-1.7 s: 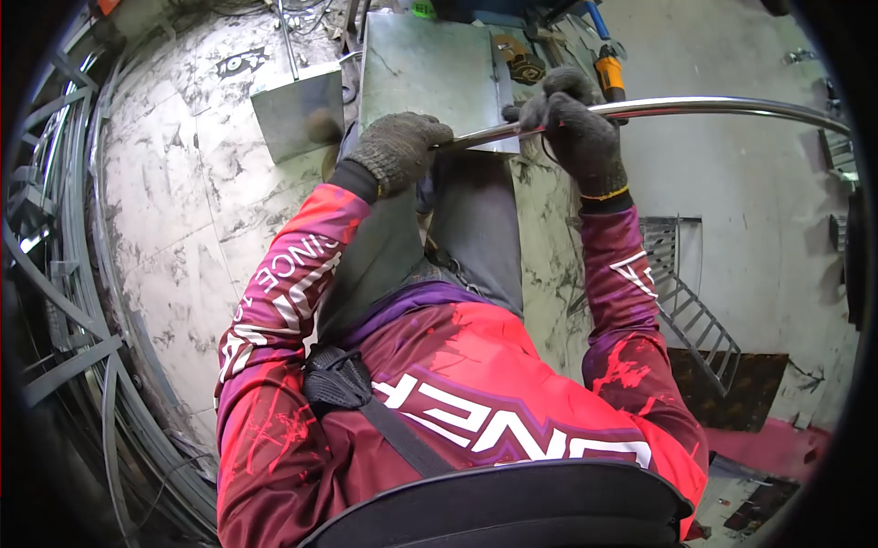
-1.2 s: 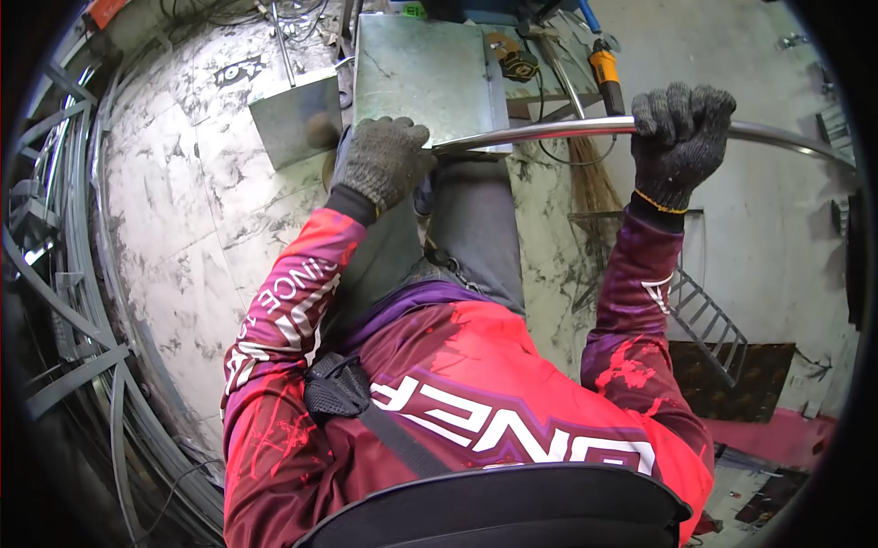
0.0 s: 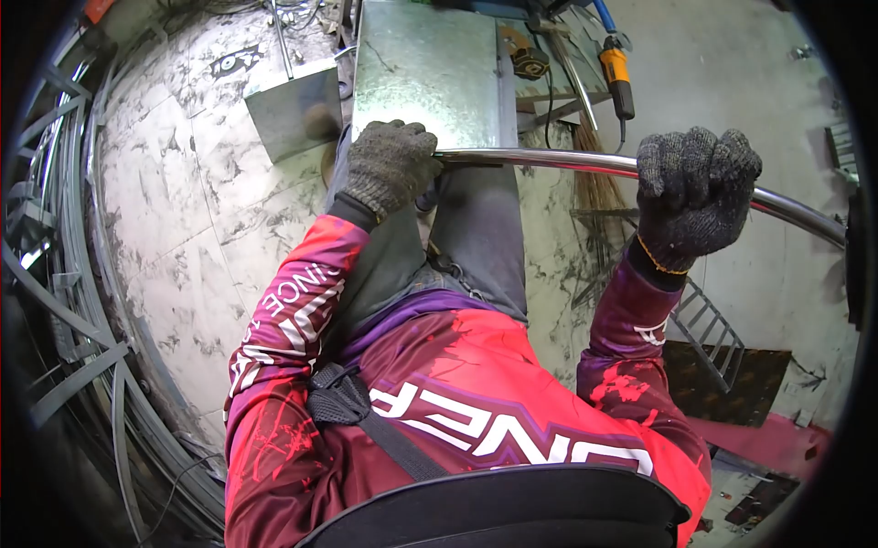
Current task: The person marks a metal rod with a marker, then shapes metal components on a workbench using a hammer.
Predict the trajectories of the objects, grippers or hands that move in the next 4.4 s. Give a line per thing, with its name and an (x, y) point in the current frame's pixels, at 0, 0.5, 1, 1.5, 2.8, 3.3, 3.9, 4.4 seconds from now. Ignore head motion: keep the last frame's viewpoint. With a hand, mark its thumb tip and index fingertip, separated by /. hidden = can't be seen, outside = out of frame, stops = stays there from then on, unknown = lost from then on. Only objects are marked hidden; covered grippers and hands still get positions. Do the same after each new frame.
sheet-metal dustpan with long tube handle: (432, 96) (435, 92) (461, 108) (472, 98) (425, 85) (440, 78) (458, 103) (491, 103)
left hand: (437, 166)/(421, 154) (436, 163)/(419, 155) (460, 127)/(466, 93) (464, 51)/(461, 1) (525, 139)/(514, 70) (399, 157)/(403, 125) (404, 155)/(401, 146) (405, 150)/(400, 143)
right hand: (750, 160)/(725, 190) (746, 152)/(718, 183) (741, 159)/(713, 190) (742, 169)/(714, 195) (697, 161)/(674, 180) (696, 68)/(672, 99) outside (730, 48)/(640, 15)

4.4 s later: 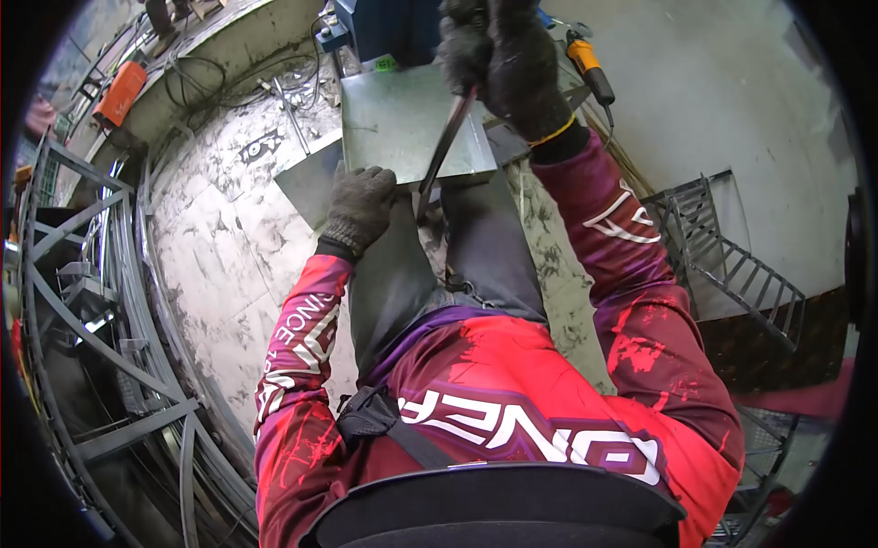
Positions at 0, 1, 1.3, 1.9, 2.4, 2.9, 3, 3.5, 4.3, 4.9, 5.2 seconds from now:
sheet-metal dustpan with long tube handle: (418, 137) (427, 102) (430, 92) (426, 47) (426, 50) (428, 47) (426, 46) (456, 24) (434, 3) (441, 5) (440, 9)

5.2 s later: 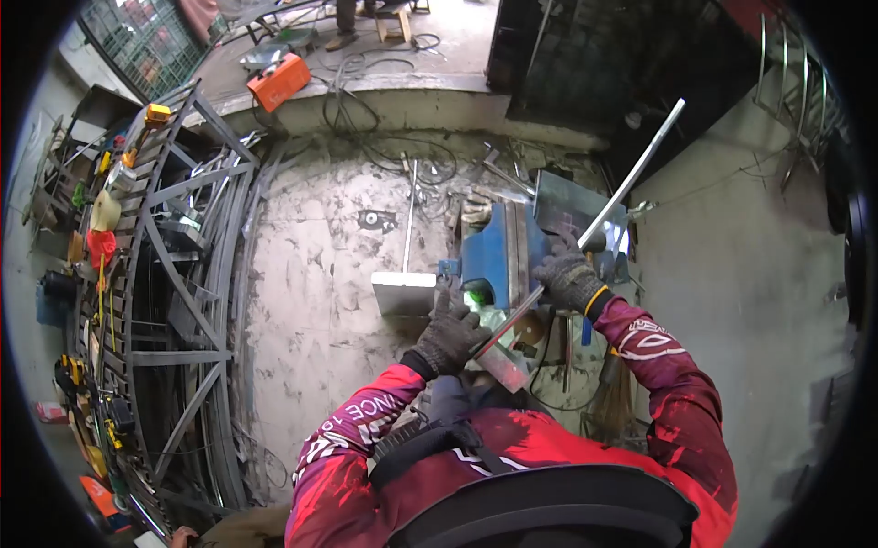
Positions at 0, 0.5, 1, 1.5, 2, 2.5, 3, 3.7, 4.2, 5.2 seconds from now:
sheet-metal dustpan with long tube handle: (491, 356) (511, 339) (496, 340) (505, 331) (501, 324) (501, 325) (522, 328) (502, 333) (497, 336) (494, 345)
all-steel hammer: (568, 349) (568, 349) (568, 349) (568, 349) (568, 349) (568, 349) (574, 337) (629, 337) (553, 294) (527, 306)
left hand: (474, 345)/(484, 333) (493, 346)/(500, 317) (515, 284)/(513, 279) (519, 255)/(511, 261) (517, 246)/(516, 253) (514, 249)/(509, 256) (512, 239)/(521, 259) (528, 232)/(527, 243) (534, 231)/(533, 230) (529, 241)/(526, 239)
right hand: (546, 285)/(544, 279) (536, 246)/(524, 230) (507, 241)/(494, 233) (595, 319)/(600, 311) (538, 347)/(556, 308) (599, 348)/(600, 344) (556, 356)/(564, 352) (624, 367)/(631, 367) (577, 324)/(579, 312) (539, 333)/(537, 324)

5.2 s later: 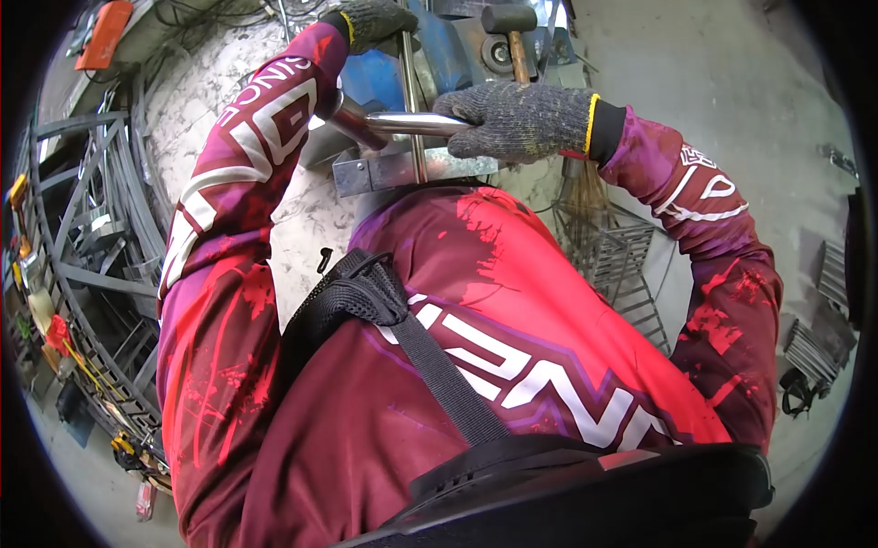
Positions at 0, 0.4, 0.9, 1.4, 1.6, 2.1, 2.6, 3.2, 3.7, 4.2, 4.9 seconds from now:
sheet-metal dustpan with long tube handle: (416, 167) (418, 170) (423, 148) (421, 148) (419, 148) (421, 149) (424, 138) (423, 135) (429, 142) stops
all-steel hammer: (409, 123) (425, 133) (465, 77) (440, 90) (456, 83) (530, 97) (515, 97) (510, 84) (509, 80) (508, 73) (514, 84)
left hand: (416, 21)/(413, 21) (422, 30)/(420, 29) (412, 22)/(410, 22) (401, 12)/(400, 14) (394, 10)/(396, 13) (404, 3)/(405, 7) outside outside (397, 16)/(393, 19) (395, 41)/(382, 24) (385, 0)/outside
right hand: (458, 150)/(454, 134) (470, 160)/(464, 141) (508, 127)/(511, 118) (496, 131)/(497, 112) (504, 133)/(502, 118) (531, 168)/(531, 135) (509, 155)/(520, 127) (492, 144)/(504, 113) (495, 145)/(494, 99) (496, 140)/(495, 95) (496, 136)/(495, 103)

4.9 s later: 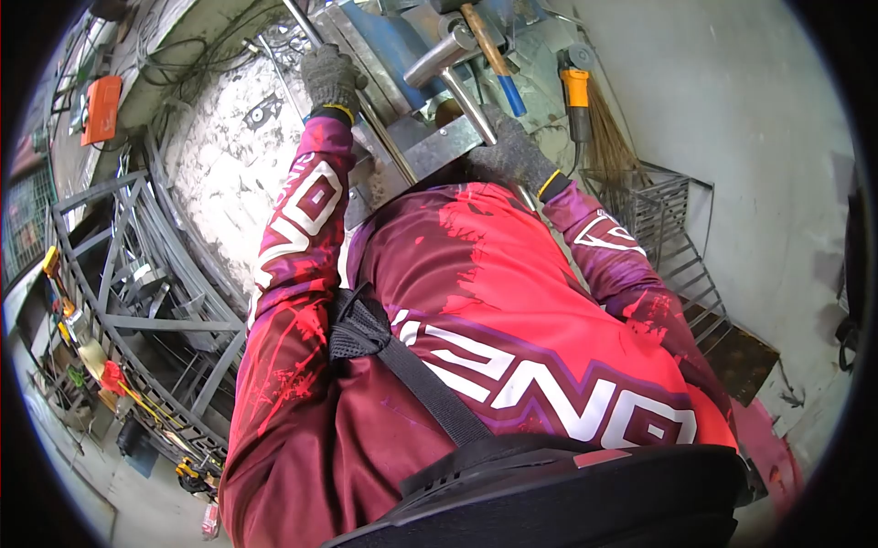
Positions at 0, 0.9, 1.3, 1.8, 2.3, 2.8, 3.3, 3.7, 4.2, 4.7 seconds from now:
sheet-metal dustpan with long tube handle: (412, 164) (411, 165) (405, 197) (361, 280) (312, 274) (295, 271) (297, 285) (306, 303) (309, 293) (309, 286)
all-steel hammer: (466, 103) (475, 102) (568, 146) (568, 169) (561, 167) (521, 180) (406, 214) (395, 272) (379, 304) (383, 295)
left hand: (343, 44)/(339, 42) (323, 40)/(337, 53) (308, 81)/(325, 92) (218, 262)/(233, 268) (227, 311)/(237, 315) (257, 284)/(264, 279) (336, 280)/(321, 282) (364, 296)/(335, 290) (351, 269)/(347, 271) (355, 265)/(350, 262)
right hand: (469, 150)/(464, 116) (490, 153)/(481, 118) (561, 175)/(566, 158) (571, 199)/(569, 177) (570, 202)/(564, 174) (544, 227)/(534, 195) (452, 248)/(424, 213) (435, 283)/(404, 264) (408, 310)/(395, 300) (407, 300)/(403, 291)

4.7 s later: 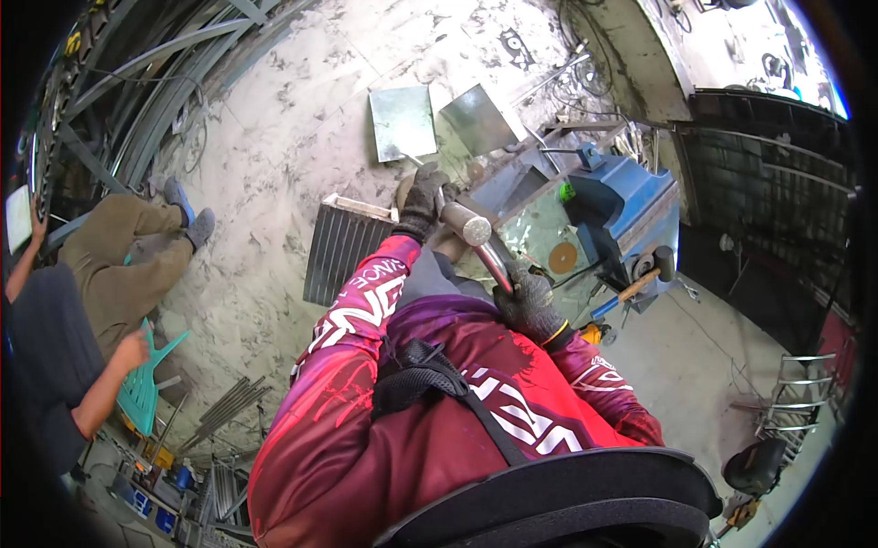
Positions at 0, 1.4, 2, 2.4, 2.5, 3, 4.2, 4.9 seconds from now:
sheet-metal dustpan with long tube handle: (403, 125) (403, 122) (453, 146) (478, 174) (481, 176) (492, 181) (422, 146) (418, 140)
all-steel hammer: (488, 256) (475, 273) (576, 312) (598, 356) (593, 358) (577, 341) (561, 315) (561, 315)
left hand: (443, 187)/(446, 181) (440, 187)/(436, 181) (430, 224)/(435, 177) (418, 214)/(423, 176) (410, 209)/(422, 174) (401, 222)/(421, 183) (420, 169)/(420, 156) (422, 161)/(418, 158)
right hand: (500, 288)/(504, 279) (492, 297)/(499, 287) (561, 343)/(567, 328) (577, 373)/(587, 362) (574, 374)/(583, 366) (559, 357)/(566, 353) (517, 323)/(529, 325) (464, 301)/(470, 298)

